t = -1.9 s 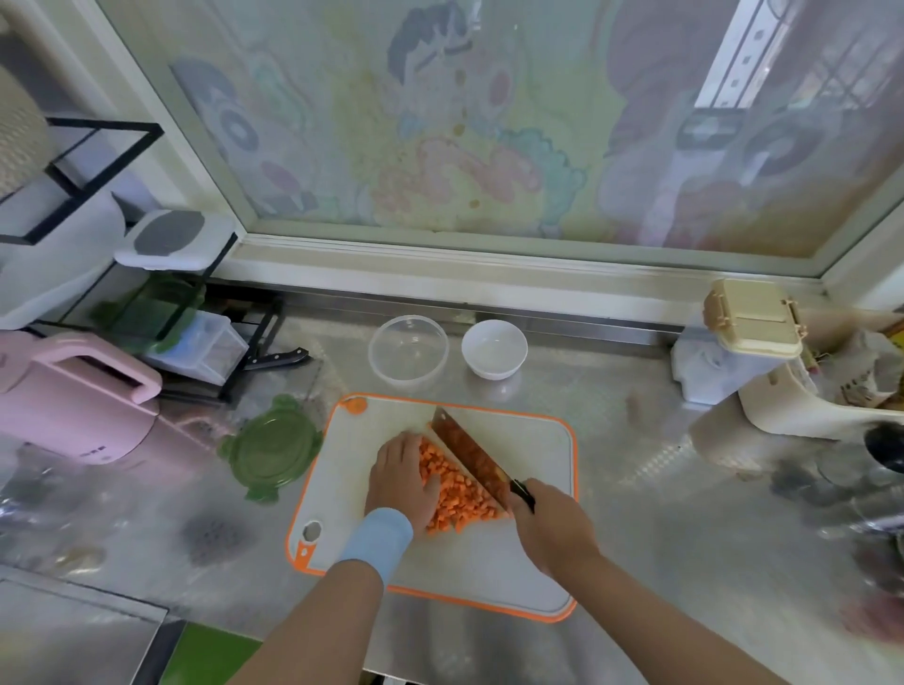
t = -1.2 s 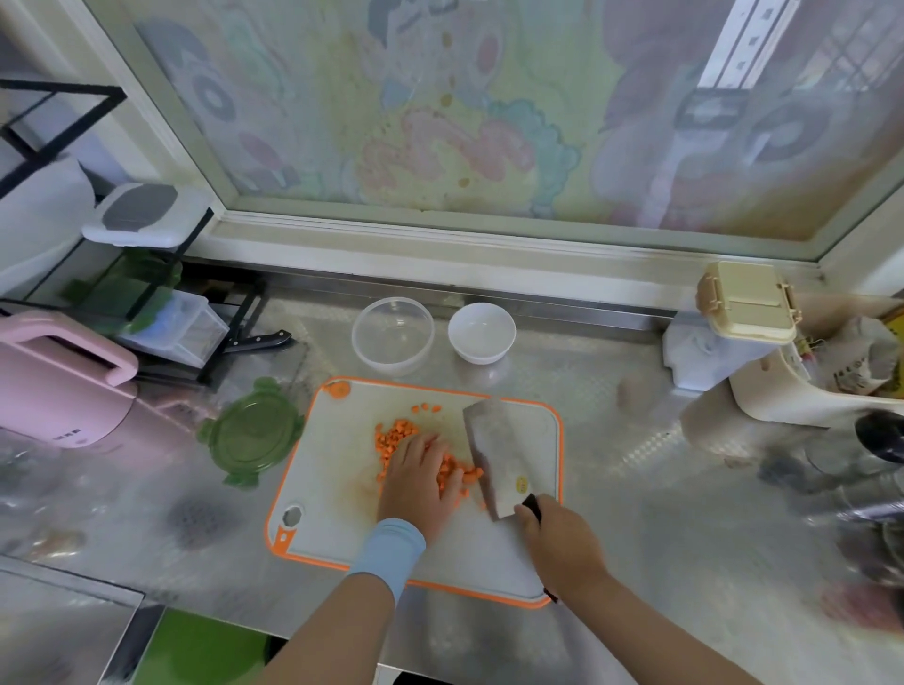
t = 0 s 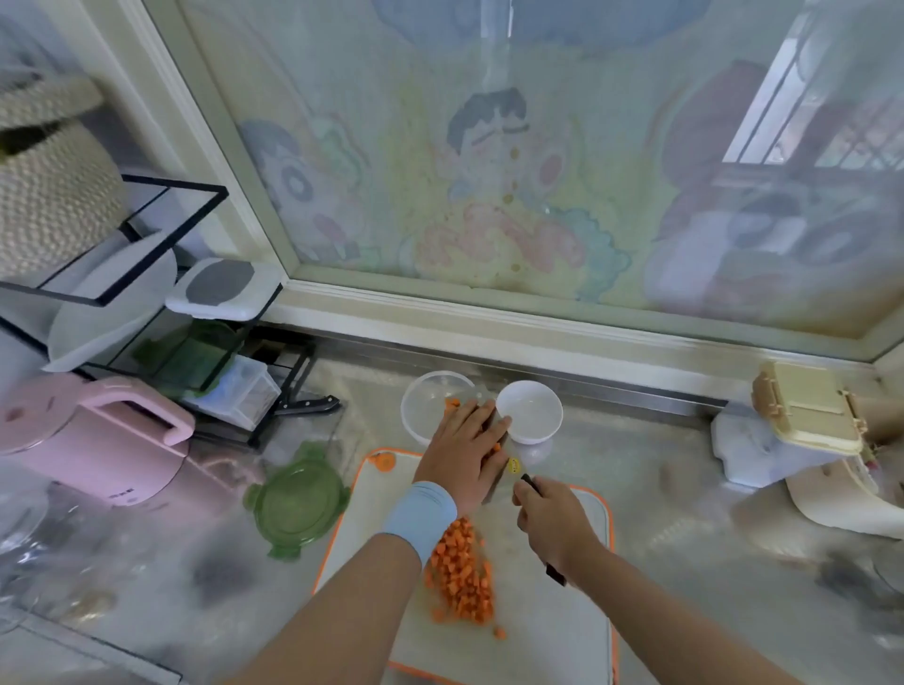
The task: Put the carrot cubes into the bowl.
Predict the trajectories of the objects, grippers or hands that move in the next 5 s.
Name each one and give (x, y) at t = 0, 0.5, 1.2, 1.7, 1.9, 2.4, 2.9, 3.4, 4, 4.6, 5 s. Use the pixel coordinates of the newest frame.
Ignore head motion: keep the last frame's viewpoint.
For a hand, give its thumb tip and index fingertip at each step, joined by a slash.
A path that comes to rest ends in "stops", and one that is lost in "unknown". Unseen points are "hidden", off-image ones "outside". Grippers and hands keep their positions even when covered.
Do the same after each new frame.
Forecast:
cleaver with black handle: (504, 460) (485, 411) (478, 411) (524, 482) (523, 510) (525, 537) (503, 563) (510, 561) (474, 440) (465, 422) (465, 420)
diced carrot cubes: (472, 431) (461, 421) (463, 571) (463, 571) (477, 571) (466, 543) (466, 544) (458, 521) (445, 412) (433, 423) (423, 416)
left hand: (502, 446)/(506, 413) (457, 393)/(470, 377) (424, 441)/(431, 441) (477, 522)/(481, 490) (491, 591)/(485, 518) (488, 588)/(467, 529) (496, 559)/(466, 501) (507, 545)/(495, 494) (470, 421)/(467, 389) (422, 400)/(435, 384) (402, 427)/(417, 424)
right hand: (520, 489)/(521, 510) (500, 428)/(502, 448) (504, 435)/(509, 446) (553, 521)/(559, 529) (548, 552)/(555, 556) (552, 577)/(552, 589) (514, 610)/(524, 625) (530, 597)/(526, 615) (486, 459)/(479, 475) (498, 439)/(494, 446) (494, 438)/(495, 452)

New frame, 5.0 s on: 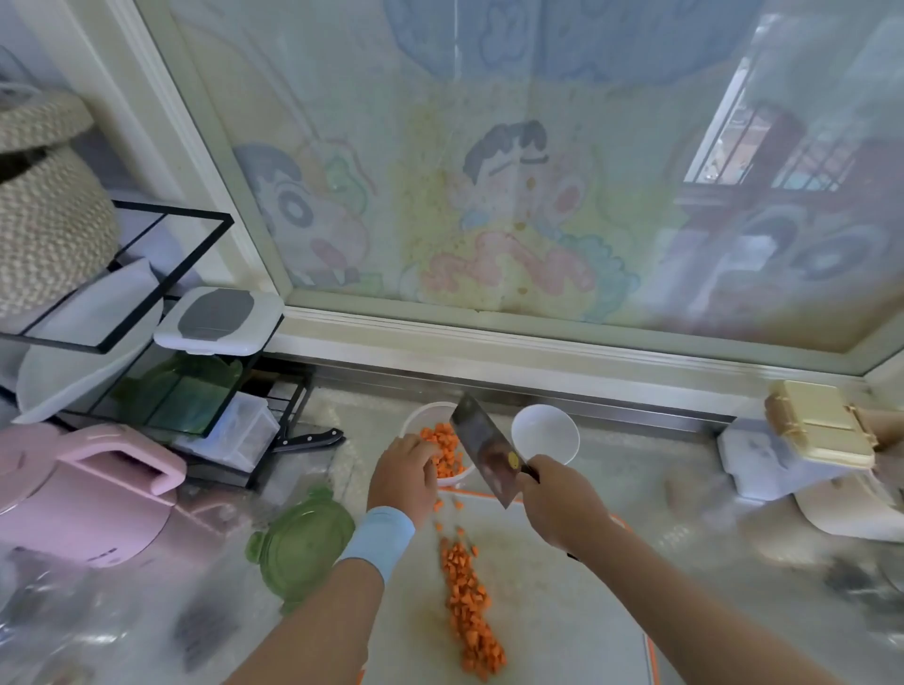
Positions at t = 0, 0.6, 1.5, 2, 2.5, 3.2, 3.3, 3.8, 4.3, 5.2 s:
cleaver with black handle: (493, 453) (538, 554) (523, 582) (529, 590) (503, 613) (496, 496) (490, 472) (479, 441) (478, 433) (507, 574)
diced carrot cubes: (444, 449) (444, 449) (478, 612) (471, 601) (481, 598) (475, 470) (471, 448) (455, 459) (443, 451) (443, 451)
left hand: (422, 462)/(438, 459) (462, 530)/(451, 492) (509, 667)/(463, 561) (491, 632)/(447, 557) (503, 591)/(469, 536) (490, 463)/(486, 427) (484, 442)/(483, 412) (447, 429)/(454, 410) (428, 467)/(446, 440) (481, 652)/(462, 574)
right hand: (527, 472)/(527, 486) (573, 604)/(577, 600) (559, 625)/(554, 633) (562, 636)/(559, 654) (524, 661)/(528, 681) (523, 521)/(524, 535) (512, 494)/(516, 509) (504, 459)/(501, 476) (505, 455)/(503, 471) (554, 609)/(547, 616)

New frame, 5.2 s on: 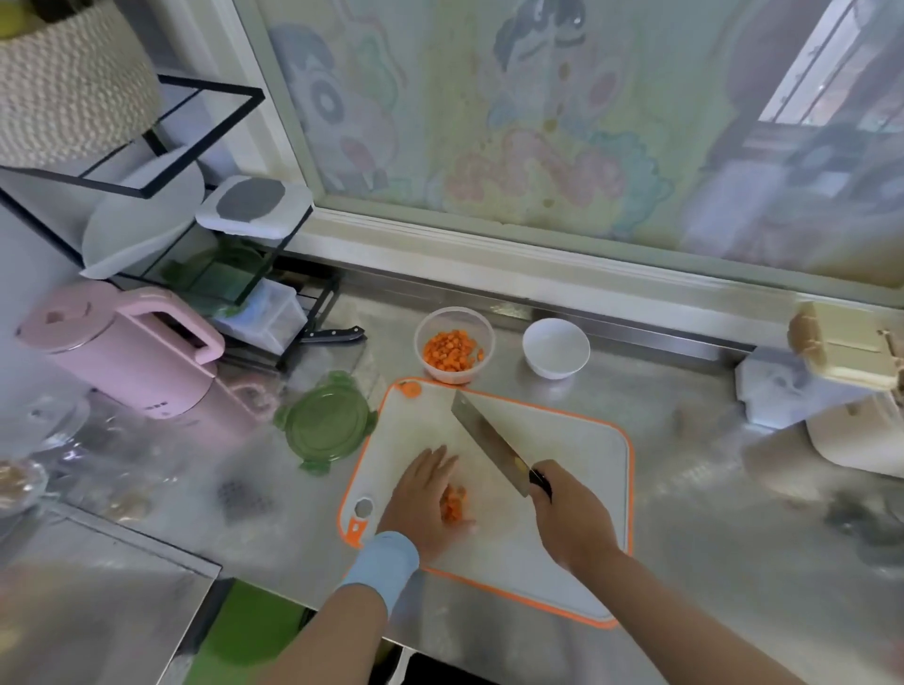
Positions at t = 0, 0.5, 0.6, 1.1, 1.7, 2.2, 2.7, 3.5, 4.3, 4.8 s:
cleaver with black handle: (500, 452) (500, 489) (497, 491) (464, 501) (481, 353) (484, 325) (499, 339) (496, 493) (476, 484) (476, 484)
left hand: (470, 516)/(460, 454) (462, 489)/(438, 446) (470, 489)/(443, 446) (469, 473)/(454, 437) (474, 317)/(473, 283) (449, 326)/(453, 305) (438, 325)/(446, 305) (473, 471)/(473, 441) (316, 412)/(305, 377) (276, 379)/(296, 377)
right hand: (539, 485)/(532, 490) (512, 526)/(524, 543) (508, 530)/(519, 547) (476, 539)/(488, 553) (492, 369)/(487, 386) (506, 342)/(499, 353) (531, 358)/(529, 370) (537, 497)/(526, 500) (379, 426)/(359, 406) (355, 411)/(344, 389)

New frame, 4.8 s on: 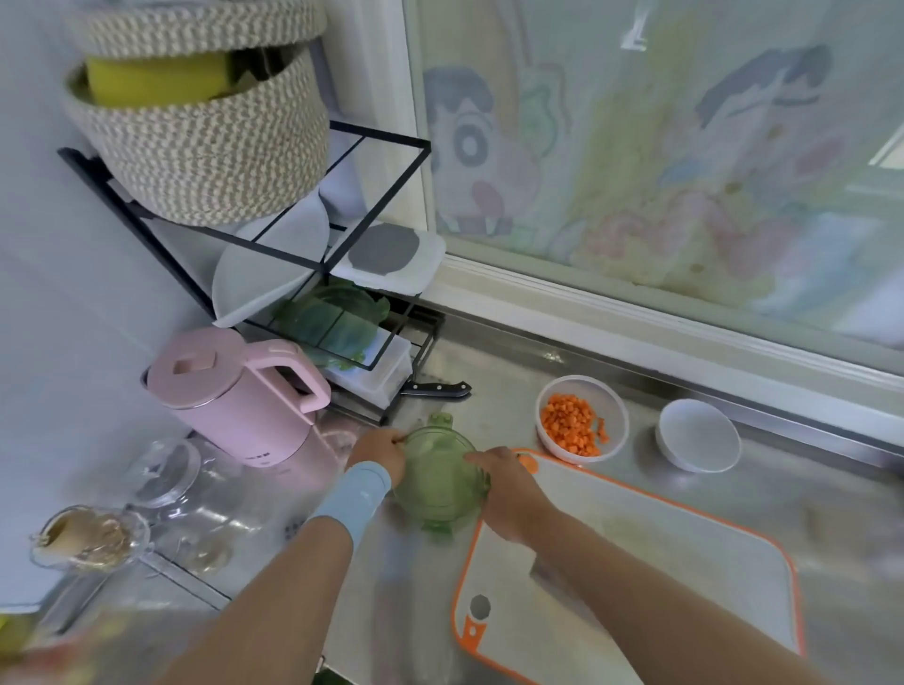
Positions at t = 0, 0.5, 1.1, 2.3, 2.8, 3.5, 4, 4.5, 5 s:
green plastic lid: (438, 477) (526, 409) (577, 420) (578, 419) (575, 409) (576, 405) (573, 401) stops
left hand: (391, 443)/(407, 439) (484, 352)/(496, 422) (556, 394)/(548, 402) (571, 389)/(584, 361) (567, 391)/(576, 353) (570, 384)/(583, 354) (565, 388)/(556, 359) (570, 387)/(563, 349) (616, 551)/(630, 534)
right hand: (481, 495)/(465, 463) (568, 412)/(570, 409) (609, 392)/(612, 384) (571, 466)/(581, 389) (595, 440)/(574, 384) (588, 399)/(602, 379) (579, 409)/(597, 380) (596, 410)/(611, 369) (696, 631)/(692, 590)

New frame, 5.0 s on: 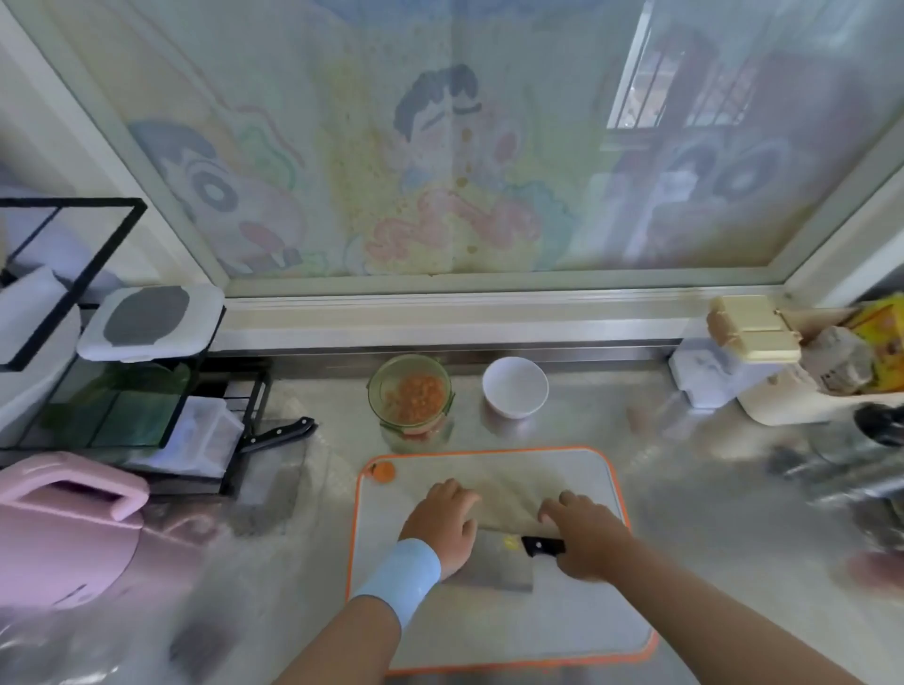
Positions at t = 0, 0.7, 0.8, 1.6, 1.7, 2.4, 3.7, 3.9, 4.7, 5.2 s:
cleaver with black handle: (503, 558) (524, 508) (523, 501) (547, 510) stops
round carrot end piece: (383, 472) (383, 472) (383, 472) (382, 472) (382, 472) (370, 535) outside outside hidden hidden
left hand: (469, 515)/(480, 495) (535, 545)/(532, 501) (538, 545)/(534, 506) (391, 497)/(399, 462) (362, 498)/(382, 461) (334, 500)/(358, 488) outside outside outside (360, 681)/(378, 655)
right hand: (549, 550)/(541, 517) (561, 574)/(551, 506) (565, 564)/(540, 508) (466, 508)/(443, 472) (435, 511)/(416, 468) (413, 520)/(388, 483) outside outside outside (476, 675)/(469, 631)

